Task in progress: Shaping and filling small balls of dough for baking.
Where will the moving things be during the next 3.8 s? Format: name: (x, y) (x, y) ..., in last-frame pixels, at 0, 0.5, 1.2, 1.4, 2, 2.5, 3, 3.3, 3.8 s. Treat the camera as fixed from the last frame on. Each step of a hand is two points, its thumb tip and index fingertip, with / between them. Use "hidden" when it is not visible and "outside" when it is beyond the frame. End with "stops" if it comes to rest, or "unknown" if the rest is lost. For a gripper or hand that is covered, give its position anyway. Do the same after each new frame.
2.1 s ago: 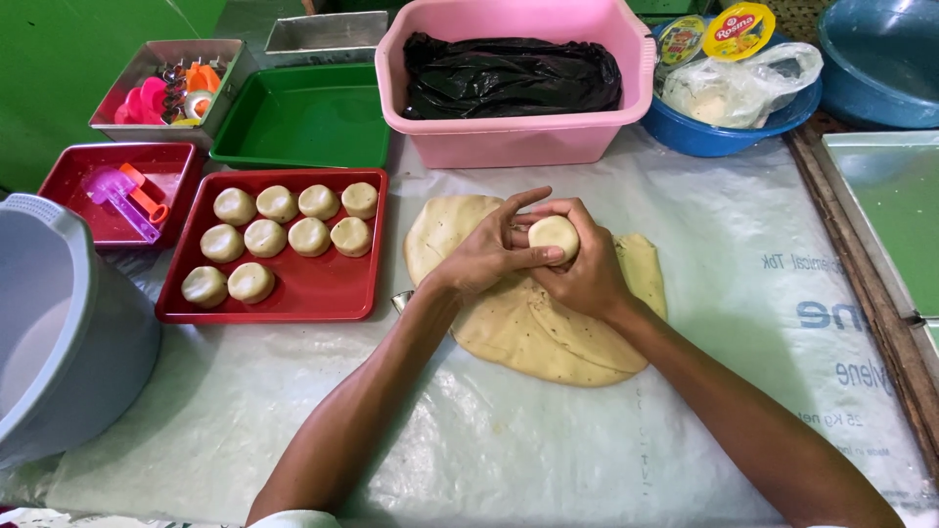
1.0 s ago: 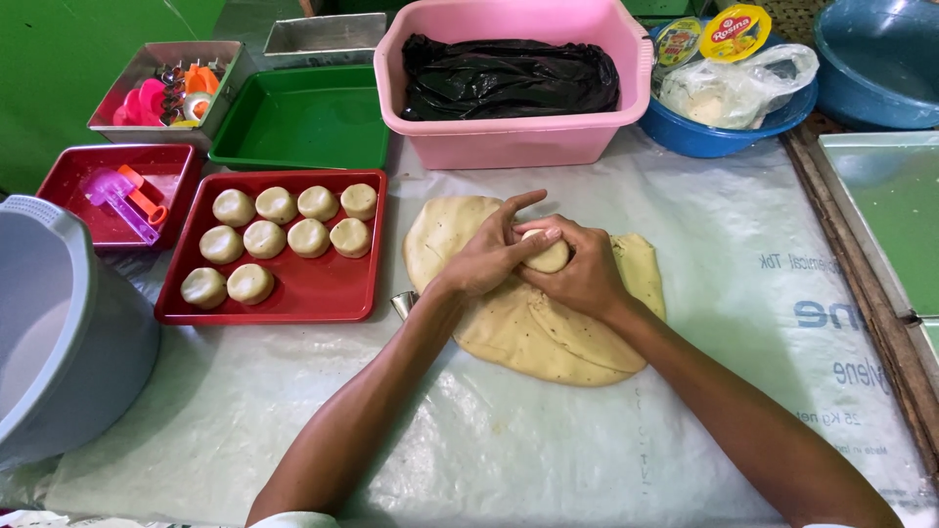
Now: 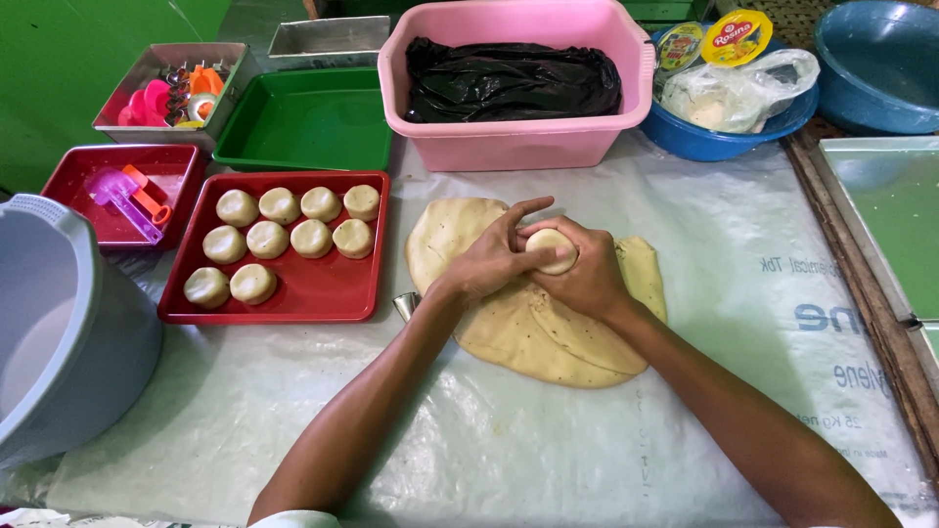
smooth round dough ball: (552, 251) (533, 245) (529, 240) (528, 239) (525, 239) (521, 245) (535, 230) (527, 227) (536, 240)
left hand: (557, 255)/(549, 199) (542, 213)/(543, 195) (566, 272)/(544, 193) (563, 260)/(542, 197) (562, 259)/(548, 201) (521, 209)/(533, 191) (557, 227)/(524, 192) (550, 221)/(517, 186) (560, 248)/(531, 191)
right hand: (520, 265)/(520, 231) (516, 265)/(525, 224) (539, 241)/(525, 223) (525, 251)/(520, 218) (523, 248)/(517, 224) (506, 271)/(514, 217) (529, 247)/(535, 207) (524, 257)/(527, 202) (526, 259)/(525, 210)

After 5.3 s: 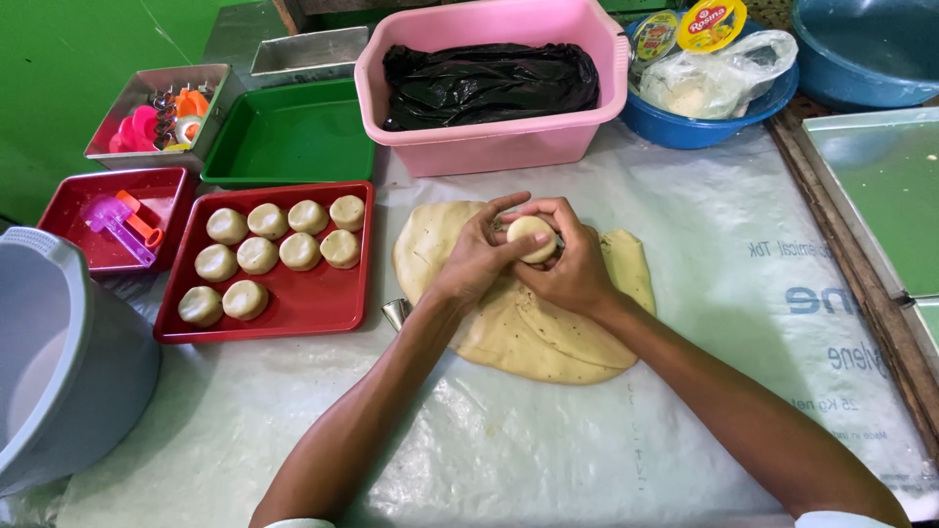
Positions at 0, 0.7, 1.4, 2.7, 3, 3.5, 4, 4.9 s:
left hand: (547, 238)/(528, 192) (538, 230)/(527, 194) (536, 232)/(528, 198) (537, 233)/(525, 197) (532, 225)/(525, 192) (548, 251)/(528, 192) (542, 238)/(530, 196) (543, 247)/(522, 194)
right hand: (502, 254)/(518, 210) (511, 255)/(516, 195) (500, 275)/(498, 226) (503, 259)/(505, 231) (501, 270)/(499, 219) (506, 257)/(530, 222) (510, 258)/(507, 234) (517, 261)/(513, 228)

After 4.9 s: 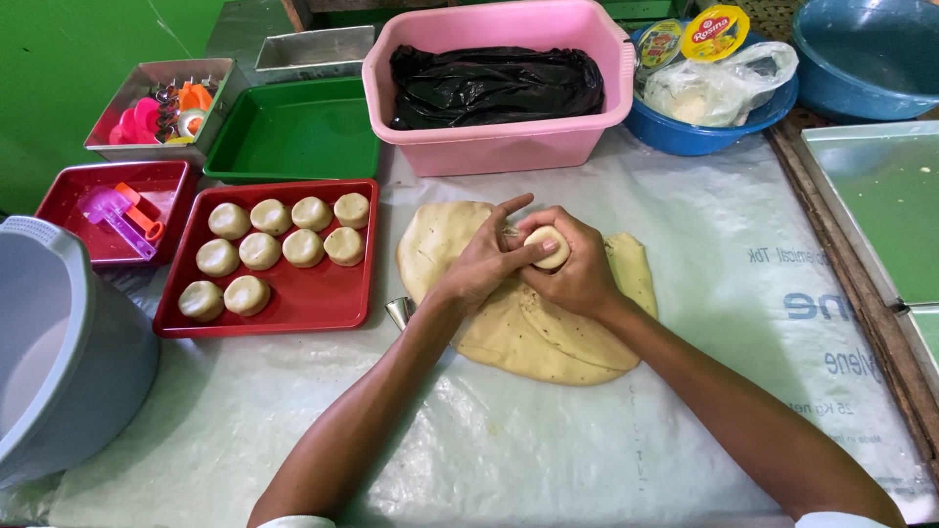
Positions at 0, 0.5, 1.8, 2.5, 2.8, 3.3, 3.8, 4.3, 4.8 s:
smooth round dough ball: (547, 246) (549, 248) (532, 231) (533, 232) (537, 238) (528, 238) (541, 244) (537, 240) (607, 161)
left hand: (547, 249)/(525, 196) (549, 250)/(528, 199) (547, 236)/(514, 193) (550, 238)/(514, 188) (557, 251)/(526, 193) (546, 233)/(519, 198) (551, 247)/(526, 199) (550, 233)/(511, 195) (499, 193)/(501, 181)
right hand: (521, 262)/(518, 230) (520, 264)/(514, 238) (517, 245)/(510, 216) (523, 252)/(522, 212) (522, 253)/(510, 222) (512, 258)/(509, 218) (511, 252)/(511, 227) (518, 253)/(521, 211) (575, 155)/(573, 134)

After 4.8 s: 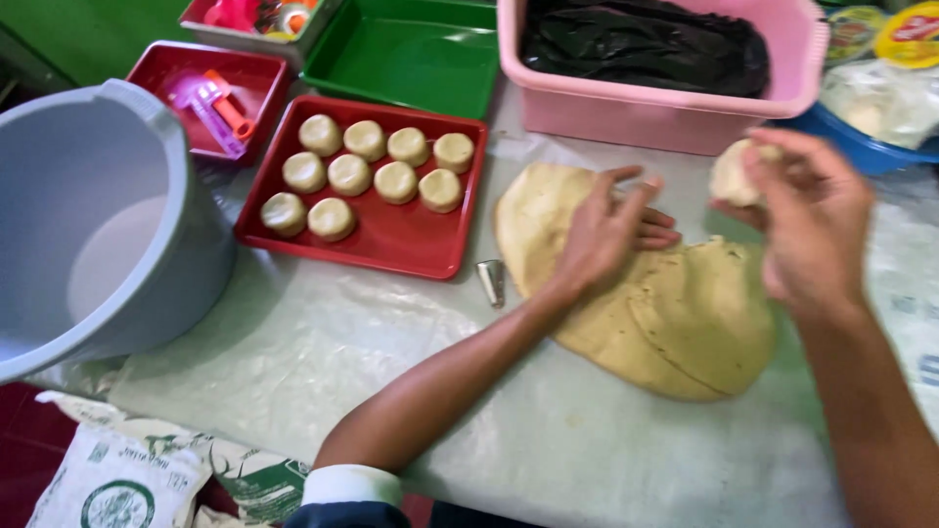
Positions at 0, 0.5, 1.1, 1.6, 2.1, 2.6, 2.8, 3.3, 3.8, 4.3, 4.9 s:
smooth round dough ball: (738, 173) (449, 196) (411, 230) (397, 237) (384, 242) (382, 230) stops
left hand: (650, 181)/(637, 170) (669, 230)/(654, 189) (662, 237)/(652, 206) (656, 239)/(643, 206) (654, 241)/(643, 210) (653, 233)/(664, 209) (660, 229)/(681, 215) (744, 253)/(766, 244) (741, 278)/(758, 228) (745, 290)/(740, 221) (751, 301)/(738, 224)
right hand: (747, 157)/(747, 135) (427, 228)/(408, 167) (397, 246)/(387, 211) (383, 254)/(370, 222) (381, 261)/(366, 226) (653, 166)/(662, 130) (722, 208)/(726, 190) (712, 257)/(706, 226) (707, 245)/(718, 233) (719, 232)/(743, 254) (744, 212)/(758, 266)

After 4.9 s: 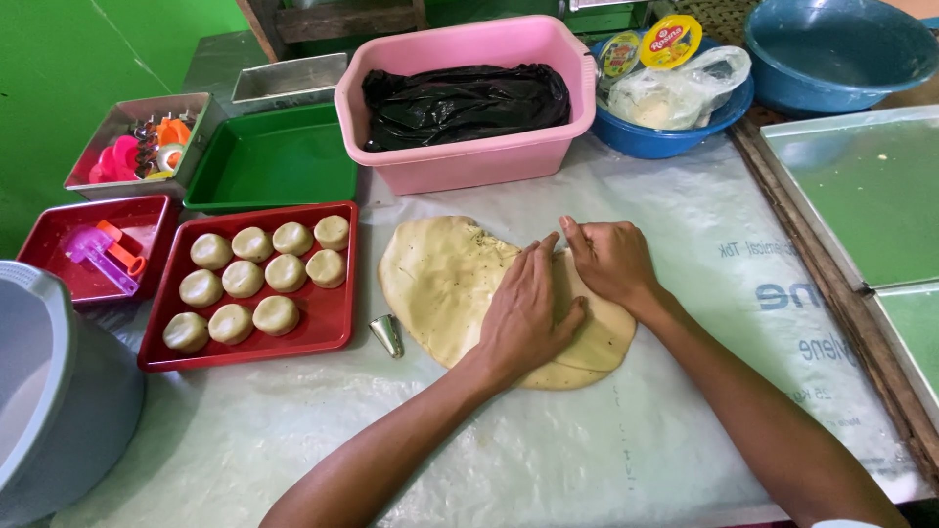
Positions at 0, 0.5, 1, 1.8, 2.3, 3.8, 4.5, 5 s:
rough lump of dough: hidden hidden (609, 237) (649, 225) (660, 198) (512, 279) (515, 276) (515, 262)
small scrap of dough: hidden hidden hidden hidden hidden (582, 252) (586, 239) (576, 222)
left hand: (583, 305)/(554, 237) (593, 314)/(567, 248) (590, 314)/(574, 244) (589, 314)/(571, 249) (587, 292)/(562, 238) (518, 238)/(537, 270) (538, 254)/(548, 256) (526, 235)/(529, 228)
right hand: (565, 222)/(596, 265) (587, 208)/(598, 260) (598, 199)/(598, 245) (646, 162)/(655, 206) (699, 142)/(681, 186) (586, 268)/(580, 250) (586, 246)/(578, 228) (569, 232)/(568, 210)

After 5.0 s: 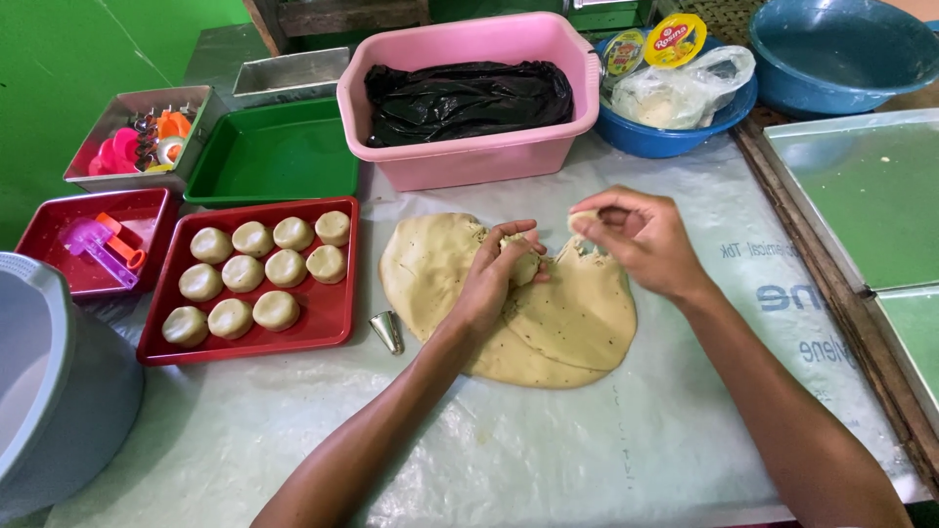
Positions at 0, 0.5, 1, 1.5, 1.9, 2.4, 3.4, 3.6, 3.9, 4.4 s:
left hand: (532, 234)/(534, 227) (547, 251)/(545, 234) (530, 244)/(540, 223) (528, 227)/(535, 283) (525, 227)/(531, 293) (526, 226)/(531, 295) (526, 226)/(534, 292) (528, 227)/(535, 291) (518, 222)/(540, 257) (550, 246)/(553, 238)
right hand: (575, 231)/(574, 209) (553, 251)/(537, 238) (605, 245)/(592, 237) (580, 251)/(570, 242) (607, 265)/(597, 262) (635, 270)/(613, 264) (640, 263)/(651, 271) (640, 251)/(641, 258) (598, 241)/(584, 230) (540, 263)/(540, 249)

